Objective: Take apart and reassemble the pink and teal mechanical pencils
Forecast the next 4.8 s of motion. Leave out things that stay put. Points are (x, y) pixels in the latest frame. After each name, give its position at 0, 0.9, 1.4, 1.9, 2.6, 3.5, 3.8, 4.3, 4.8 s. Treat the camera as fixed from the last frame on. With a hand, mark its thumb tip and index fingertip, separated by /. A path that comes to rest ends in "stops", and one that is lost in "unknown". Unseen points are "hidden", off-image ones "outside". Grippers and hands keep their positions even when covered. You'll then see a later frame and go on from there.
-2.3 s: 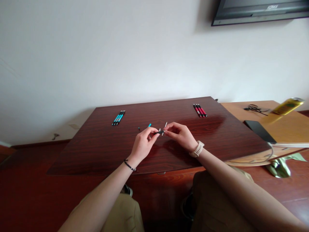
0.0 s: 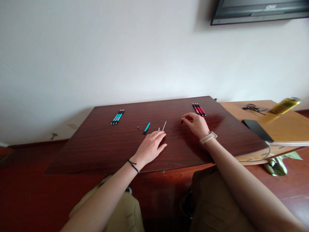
black pencil grip section: (182, 122) hidden hidden hidden hidden (176, 124) (179, 120) (174, 124) (170, 123)
thin white refill tube: (164, 126) (158, 133) (162, 134) (163, 135) (163, 135) (164, 131) (164, 129) (166, 130) (163, 128)
left hand: (166, 145)/(168, 136) (155, 141)/(156, 140) (153, 137)/(154, 140) (153, 137)/(154, 141) (153, 137)/(154, 140) (155, 136)/(155, 138) (156, 134)/(157, 136) stops
right hand: (183, 118)/(182, 119) (174, 127)/(172, 127) (172, 130)/(171, 131) (173, 131)/(173, 132) (176, 121)/(172, 120) (176, 118)/(176, 120) (179, 114)/(179, 116) (174, 118)/(174, 119) (166, 128)/(165, 121)

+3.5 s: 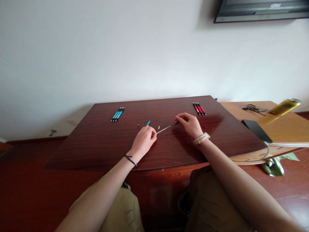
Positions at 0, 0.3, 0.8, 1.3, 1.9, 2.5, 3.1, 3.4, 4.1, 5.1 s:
black pencil grip section: (176, 122) (179, 119) (174, 122) (170, 121) (178, 116) (177, 118) (182, 114) (180, 114) (182, 114) (174, 120)
teal pencil barrel: (148, 124) (148, 124) (148, 124) (148, 124) (148, 124) (148, 124) (150, 124) (160, 125) (152, 127) (148, 128)
thin white refill tube: (163, 130) (164, 127) (165, 128) (163, 127) (171, 122) (174, 125) (172, 121) (169, 120) (174, 122) hidden
silver pencil tip cone: hidden hidden hidden (173, 120) (182, 112) (180, 113) (186, 111) (186, 112) (186, 110) (171, 116)
left hand: (154, 134)/(155, 136) (155, 132)/(156, 134) (157, 133)/(158, 134) (157, 131)/(157, 132) (148, 123)/(150, 122) (140, 125)/(142, 124) (146, 128)/(146, 128) (154, 129)/(153, 128) (147, 129)/(146, 130) (137, 126)/(139, 124)
right hand: (176, 117)/(176, 119) (179, 113)/(179, 115) (174, 116)/(174, 117) (166, 126)/(165, 120) (172, 120)/(170, 119) (174, 122)/(172, 122) (174, 117)/(174, 116) (174, 118)/(175, 117) (175, 117)/(176, 117) (168, 125)/(168, 126)

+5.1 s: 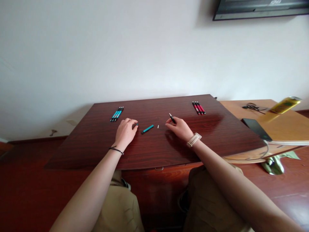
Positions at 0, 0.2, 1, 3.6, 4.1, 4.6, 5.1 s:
silver pencil tip cone: (170, 115) (165, 117) (166, 120) stops
left hand: (136, 126)/(138, 124) (139, 125)/(141, 123) (160, 133)/(162, 133) (160, 133)/(162, 132) (160, 134)/(162, 132) (160, 134)/(163, 133) (157, 133)/(160, 131)
right hand: (167, 125)/(167, 125) (163, 124)/(164, 126) (173, 123)/(166, 118) (261, 124)/(262, 121) unknown

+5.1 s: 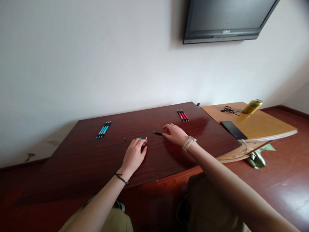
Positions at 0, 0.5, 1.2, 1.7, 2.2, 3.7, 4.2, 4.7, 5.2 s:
teal pencil barrel: (141, 139) (139, 139) (140, 141) (138, 143) (140, 141) (143, 137) (140, 135) (145, 134) (148, 134)
left hand: (146, 146)/(148, 144) (140, 141)/(142, 138) (140, 141)/(143, 139) (136, 144)/(139, 142) (138, 143)/(141, 140) (143, 141)/(144, 138) (142, 140)/(142, 137) (144, 143)/(145, 138) (118, 138)/(121, 134)
right hand: (164, 134)/(164, 130) (161, 136)/(160, 133) (146, 139)/(144, 140) (151, 139)/(147, 137) (150, 140)/(145, 137) (147, 134)/(146, 130) (149, 133)/(147, 128) (146, 134)/(147, 133) (150, 132)/(150, 125)

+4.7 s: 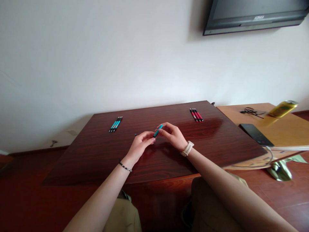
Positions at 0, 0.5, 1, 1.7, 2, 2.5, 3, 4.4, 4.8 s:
black pencil grip section: hidden hidden hidden hidden hidden (167, 131) (172, 124) (166, 125) (170, 129)
small dark pencil end cap: (136, 135) (136, 135) (142, 136) (154, 138) hidden hidden hidden hidden hidden
silver pencil tip cone: hidden hidden hidden hidden hidden (165, 130) (170, 121) (170, 122) (175, 128)
left hand: (155, 139)/(156, 135) (130, 132)/(133, 129) (137, 136)/(139, 135) (152, 139)/(153, 138) (156, 135)/(157, 141) (152, 134)/(152, 140) (152, 135)/(153, 141) (155, 135)/(156, 141) (156, 134)/(156, 140)
right hand: (159, 131)/(159, 130) (162, 129)/(162, 122) (163, 128)/(165, 124) (163, 127)/(165, 122) (158, 132)/(159, 127) (170, 132)/(170, 132) (173, 125)/(173, 125) (166, 126)/(165, 125) (170, 132)/(168, 129)

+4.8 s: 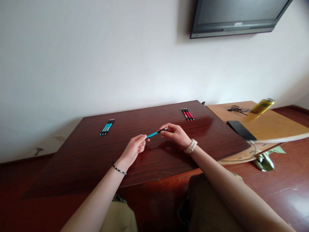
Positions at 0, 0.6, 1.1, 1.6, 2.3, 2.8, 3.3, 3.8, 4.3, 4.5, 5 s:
black pencil grip section: (162, 130) (162, 134) (161, 135) (161, 137) (161, 134) (165, 127) stops
teal pencil barrel: (152, 135) (154, 136) (151, 138) (152, 138) (152, 136) (157, 132) (157, 130) (156, 129) stops
silver pencil tip cone: (167, 128) (166, 131) (166, 134) hidden hidden (169, 125) stops
left hand: (148, 136)/(149, 141) (149, 135)/(150, 140) (152, 138)/(153, 140) (153, 139)/(154, 140) (150, 138)/(153, 135) (143, 139)/(141, 130) (143, 134)/(144, 136) (145, 136)/(146, 133) (145, 135)/(145, 134) (146, 135)/(146, 133) (146, 136)/(145, 135)
right hand: (161, 133)/(160, 130) (163, 132)/(165, 139) (161, 139)/(161, 134) (162, 134)/(164, 141) (161, 131)/(164, 138) (164, 129)/(164, 127) (165, 124)/(165, 124) stops

